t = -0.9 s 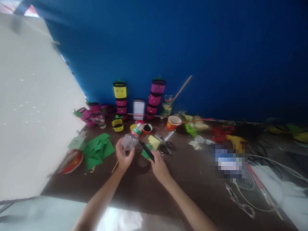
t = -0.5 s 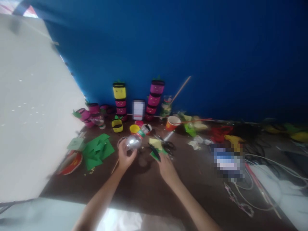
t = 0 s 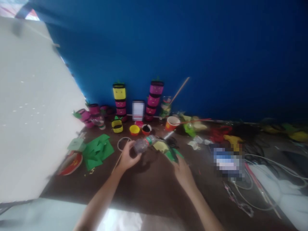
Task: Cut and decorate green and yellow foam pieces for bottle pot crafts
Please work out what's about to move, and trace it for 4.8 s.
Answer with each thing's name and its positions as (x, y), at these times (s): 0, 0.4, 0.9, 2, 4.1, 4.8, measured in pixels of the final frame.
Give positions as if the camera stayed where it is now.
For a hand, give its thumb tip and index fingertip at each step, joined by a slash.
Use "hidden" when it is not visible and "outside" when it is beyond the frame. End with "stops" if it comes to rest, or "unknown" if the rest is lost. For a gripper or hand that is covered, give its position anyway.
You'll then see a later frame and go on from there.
clear plastic bottle with green and red label: (143, 144) (141, 145) (144, 145) (143, 147) hidden (95, 120)
black and yellow utility knife: (173, 154) (165, 139) (179, 147) (156, 153) (164, 148) (164, 149)
black scissors: (169, 142) (171, 141) (184, 146) stops
right hand: (176, 161)/(175, 154) (167, 146)/(167, 140) (180, 154)/(180, 149) (162, 160)/(160, 157) (165, 154)/(163, 153) (165, 154)/(163, 153)

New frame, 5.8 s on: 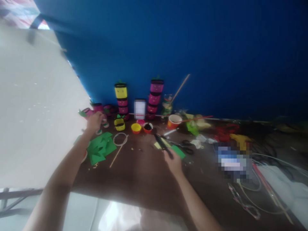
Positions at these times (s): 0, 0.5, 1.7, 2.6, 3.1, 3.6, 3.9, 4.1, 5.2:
clear cut-off bottle top: hidden hidden hidden (189, 111) (181, 97) (100, 127) (101, 128) (104, 127) (106, 126)
left hand: (102, 115)/(103, 115) (101, 119)/(104, 116) (118, 119)/(118, 118) (186, 110)/(185, 111) (177, 96)/(172, 96) (99, 128)/(97, 128) (98, 132)/(97, 132) (103, 130)/(102, 130) (105, 129)/(103, 126)

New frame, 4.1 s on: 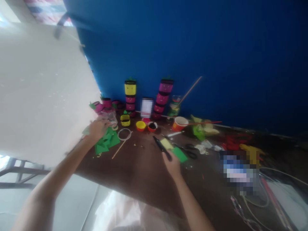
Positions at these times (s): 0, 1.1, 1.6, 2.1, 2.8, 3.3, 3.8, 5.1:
clear plastic bottle with green and red label: hidden hidden (103, 121) (110, 118) (106, 120) (85, 115) (89, 113) (95, 106)
left hand: (110, 123)/(108, 123) (111, 122)/(110, 119) (116, 127)/(108, 122) (119, 124)/(110, 121) (113, 126)/(106, 124) (92, 117)/(79, 109) (96, 117)/(83, 107) (100, 111)/(97, 99)

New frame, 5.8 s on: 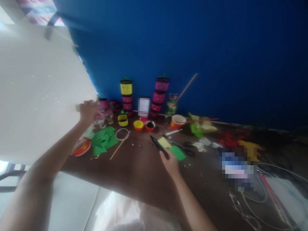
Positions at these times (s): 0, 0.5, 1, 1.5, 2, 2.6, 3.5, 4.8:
clear plastic bottle with green and red label: (90, 106) (93, 102) (94, 99) (97, 99) (101, 100) (98, 99) (92, 104) (140, 139)
black and yellow utility knife: (160, 148) (160, 148) (160, 147) (160, 147) (160, 148) (160, 148) (160, 147) (171, 144)
left hand: (97, 110)/(98, 100) (102, 108)/(108, 105) (103, 107)/(109, 104) (104, 108)/(110, 106) (105, 110)/(112, 109) (103, 107)/(110, 107) (99, 107)/(92, 103) (139, 143)/(138, 133)
right hand: (161, 152)/(160, 148) (162, 152)/(160, 148) (162, 152)/(161, 148) (162, 152)/(160, 148) (162, 152)/(160, 148) (161, 152)/(160, 148) (161, 152)/(160, 148) (170, 150)/(169, 149)

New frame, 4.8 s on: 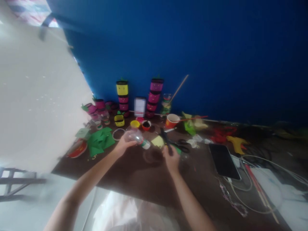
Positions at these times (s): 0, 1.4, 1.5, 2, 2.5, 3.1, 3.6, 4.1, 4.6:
clear plastic bottle with green and red label: (137, 137) (141, 145) (142, 144) (143, 143) (143, 143) (143, 143) (142, 144) (142, 142) (141, 141)
black and yellow utility knife: (167, 141) (165, 142) (166, 141) (169, 142) (164, 143) (157, 150) (156, 151) stops
left hand: (136, 142)/(134, 132) (135, 151)/(133, 140) (136, 152)/(134, 140) (139, 149)/(135, 132) (139, 149)/(135, 134) (142, 149)/(137, 136) (140, 150)/(136, 136) (140, 148)/(135, 135) (139, 147)/(134, 135)
right hand: (165, 147)/(165, 146) (165, 146)/(164, 146) (165, 146)/(165, 146) (168, 146)/(168, 144) (165, 150)/(166, 144) (161, 157)/(160, 148) (159, 157)/(158, 148) (159, 159)/(158, 149) (159, 161)/(157, 152)

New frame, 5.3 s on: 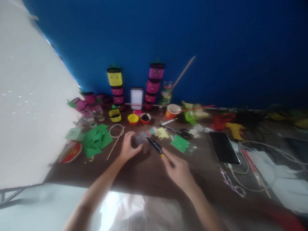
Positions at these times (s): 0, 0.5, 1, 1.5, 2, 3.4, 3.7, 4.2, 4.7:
black and yellow utility knife: (159, 150) (159, 149) (156, 145) (155, 142) (154, 140) (156, 143) (157, 143) (176, 133) (152, 140)
left hand: (140, 144)/(136, 134) (141, 144)/(137, 135) (141, 144)/(137, 135) (141, 143)/(137, 134) (141, 143)/(136, 134) (142, 144)/(139, 132) (141, 145)/(140, 133) (140, 143)/(136, 131) (142, 149)/(144, 141)
right hand: (164, 158)/(161, 148) (164, 156)/(159, 147) (162, 152)/(156, 144) (161, 148)/(155, 141) (159, 145)/(154, 141) (160, 146)/(153, 142) (161, 146)/(155, 141) (175, 137)/(171, 132) (157, 145)/(157, 149)

